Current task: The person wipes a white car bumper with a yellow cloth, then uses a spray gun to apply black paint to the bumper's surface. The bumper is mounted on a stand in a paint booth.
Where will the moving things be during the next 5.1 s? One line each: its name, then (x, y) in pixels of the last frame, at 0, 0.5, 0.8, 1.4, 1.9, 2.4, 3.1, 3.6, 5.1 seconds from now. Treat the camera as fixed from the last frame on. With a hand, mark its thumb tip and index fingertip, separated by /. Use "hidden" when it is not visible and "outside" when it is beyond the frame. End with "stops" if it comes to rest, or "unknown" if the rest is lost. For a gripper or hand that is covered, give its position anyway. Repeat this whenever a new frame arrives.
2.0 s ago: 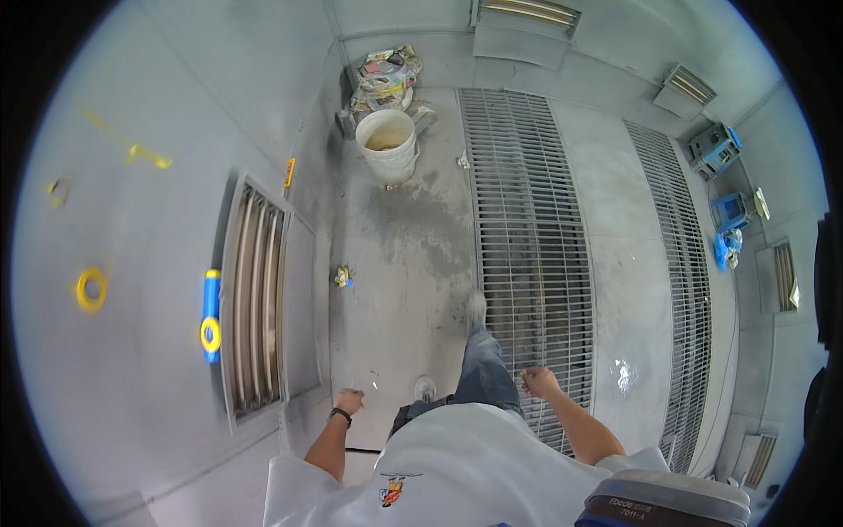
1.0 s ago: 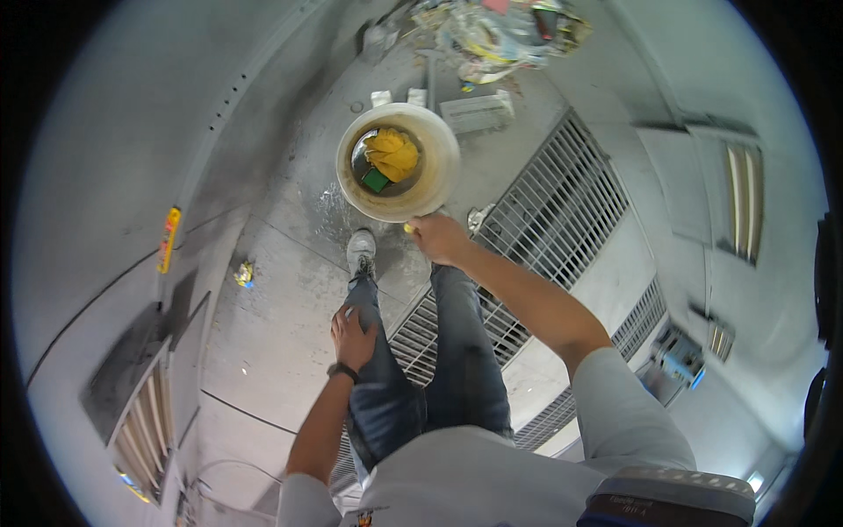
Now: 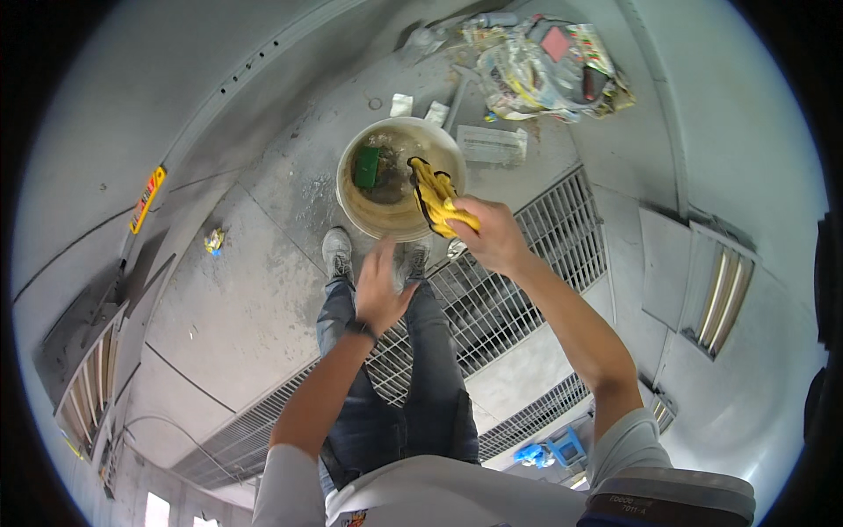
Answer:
yellow and dark grey cloth: (440, 200) (629, 393) (651, 420) (669, 426) (670, 441) (635, 461) (577, 506) (581, 504) outside
left hand: (410, 286)/(391, 242) (551, 338)/(578, 306) (681, 431)/(691, 423) (705, 449)/(711, 444) (641, 436)/(654, 423) (641, 459)/(650, 453) (574, 507)/(568, 499) (572, 501)/(580, 496) outside
right hand: (453, 223)/(454, 209) (657, 413)/(669, 399) (631, 421)/(650, 394) (653, 428)/(663, 414) (676, 468)/(684, 460) (627, 468)/(640, 453) (583, 504)/(583, 499) (587, 501)/(580, 501) outside

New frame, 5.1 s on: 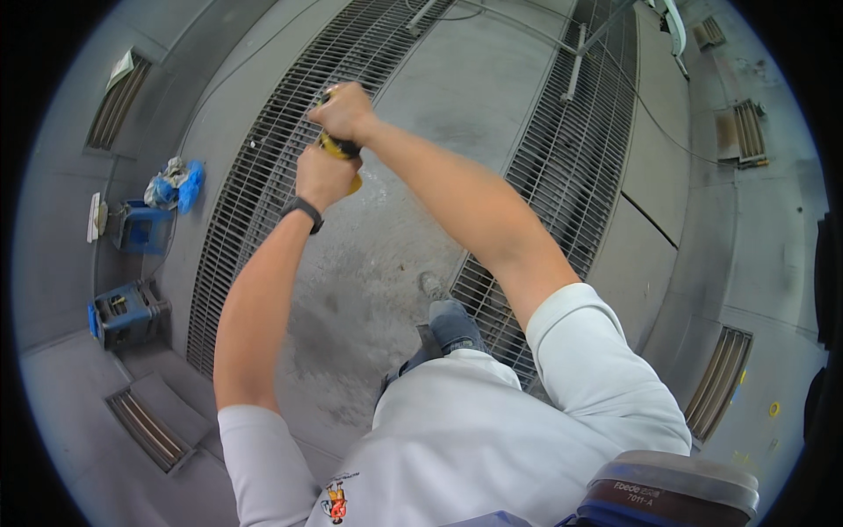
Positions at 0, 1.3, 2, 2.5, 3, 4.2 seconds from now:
yellow and dark grey cloth: (340, 142) (451, 357) (497, 494) (530, 521) (585, 478) (490, 444)
left hand: (354, 159)/(338, 162) (450, 375)/(449, 367) (486, 498)/(503, 489) (535, 520)/(533, 511) (592, 473)/(587, 467) (497, 430)/(493, 432)
right hand: (310, 114)/(327, 100) (472, 319)/(463, 329) (517, 498)/(510, 494) outside (591, 479)/(588, 479) (544, 437)/(545, 437)

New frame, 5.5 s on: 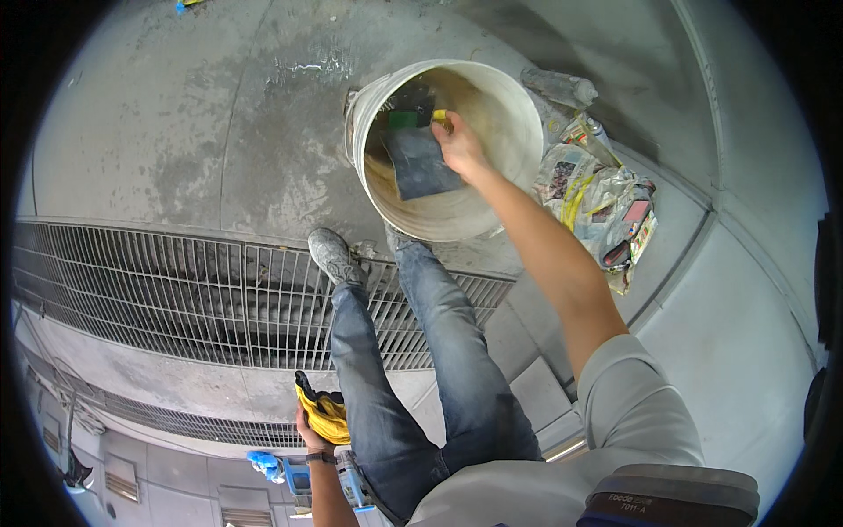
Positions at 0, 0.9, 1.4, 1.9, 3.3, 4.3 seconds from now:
yellow and dark grey cloth: (324, 411) (295, 447) (150, 465) hidden hidden hidden
dark grey sandpaper sheet: (423, 162) (452, 192) hidden hidden hidden hidden
left hand: (296, 404)/(313, 391) (252, 452)/(260, 422) (123, 465)/(111, 441) unknown
right hand: (436, 125)/(437, 121) (465, 184)/(480, 160) (87, 485)/(92, 484) unknown

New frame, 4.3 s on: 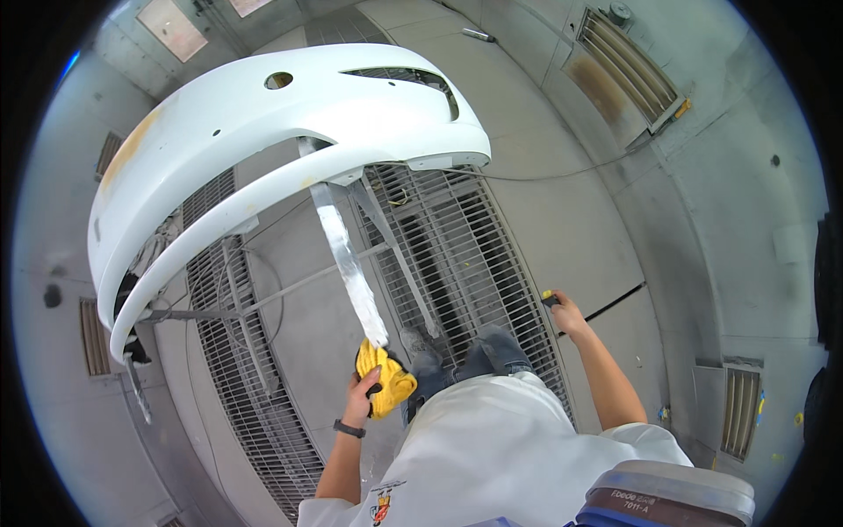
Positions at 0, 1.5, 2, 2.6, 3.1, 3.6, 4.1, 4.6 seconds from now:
yellow and dark grey cloth: (383, 378) (340, 338) (338, 344) (337, 348) (334, 351) (314, 347) (296, 238) (378, 188)
dark grey sandpaper sheet: (551, 300) (328, 199) (366, 177) (358, 187) (381, 173) (339, 207) (435, 209) (470, 193)
left hand: (373, 370)/(375, 361) (323, 334)/(338, 330) (315, 340)/(333, 333) (311, 342)/(328, 335) (307, 344)/(322, 336) (278, 350)/(293, 334) (231, 222)/(250, 212) (347, 159)/(365, 171)
right hand: (551, 306)/(543, 288) (331, 229)/(311, 175) (344, 210)/(349, 156) (339, 222)/(339, 165) (363, 201)/(355, 156) (355, 231)/(329, 188) (436, 238)/(412, 197) (479, 217)/(453, 184)

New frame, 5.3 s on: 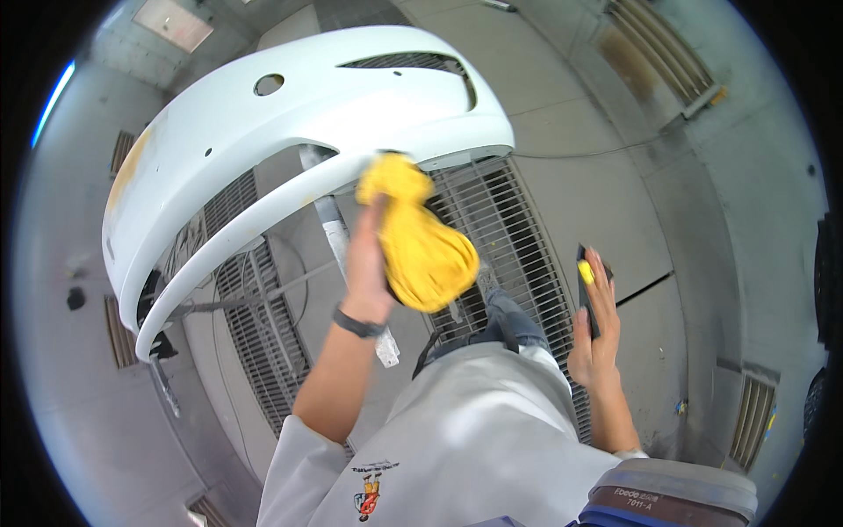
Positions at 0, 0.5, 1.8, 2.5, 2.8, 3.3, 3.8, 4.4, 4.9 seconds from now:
yellow and dark grey cloth: (414, 237) (456, 193) (675, 515) hidden hidden hidden hidden hidden hidden
dark grey sandpaper sheet: (591, 290) (621, 425) hidden hidden hidden hidden hidden hidden hidden
left hand: (377, 197)/(402, 196) (432, 153)/(443, 165) (677, 509)/(680, 510) (583, 479)/(579, 475) (590, 476)/(587, 473) (600, 440)/(598, 441) (609, 330)/(610, 331) (576, 269)/(578, 273) (605, 241)/(602, 245)
right hand: (583, 312)/(583, 267) (609, 436)/(625, 405) (671, 520)/(673, 512) (645, 487)/(633, 487) (663, 478)/(653, 480) (693, 407)/(681, 413) (716, 177)/(710, 172) (704, 98)/(704, 100) (725, 101)/(724, 107)

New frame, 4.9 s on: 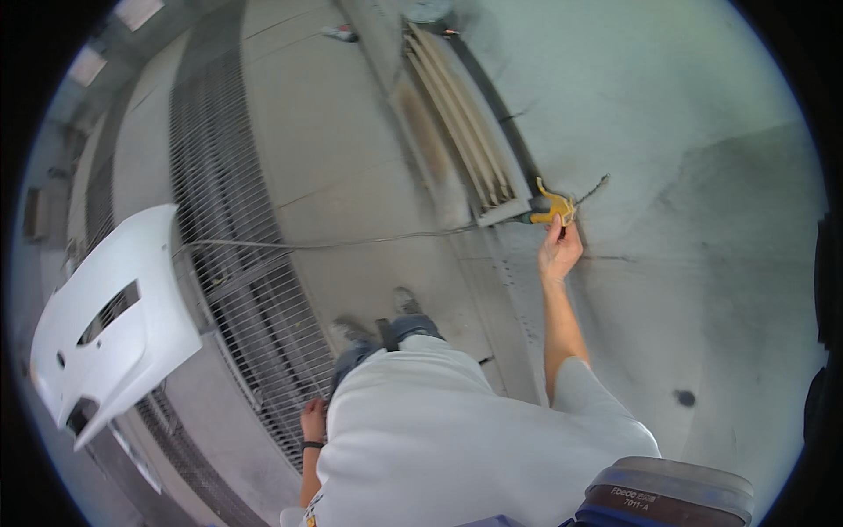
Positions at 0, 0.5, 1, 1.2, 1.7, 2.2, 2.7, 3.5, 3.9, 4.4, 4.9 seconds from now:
yellow air blow gun with hose: (557, 208) (410, 275) (136, 385) (130, 346) (104, 307) (96, 312) (83, 376) (85, 397) (85, 378) (85, 353) (86, 359)
left hand: (318, 401)/(321, 399) (289, 352)/(286, 335) (251, 340)/(247, 320) (247, 355)/(246, 343) (258, 402)/(277, 399) (164, 388)/(142, 383) (113, 420)/(92, 421) (143, 390)/(121, 381) (108, 404)/(103, 406) (105, 409)/(103, 408) (112, 410)/(104, 407)
right hand: (558, 214)/(557, 221) (402, 268)/(436, 244) (159, 377)/(153, 356) (145, 347)/(146, 327) (120, 307)/(126, 299) (113, 306)/(119, 294) (98, 371)/(102, 355) (101, 392)/(104, 380) (103, 379)/(109, 362) (105, 355)/(110, 341) (106, 361)/(110, 349)

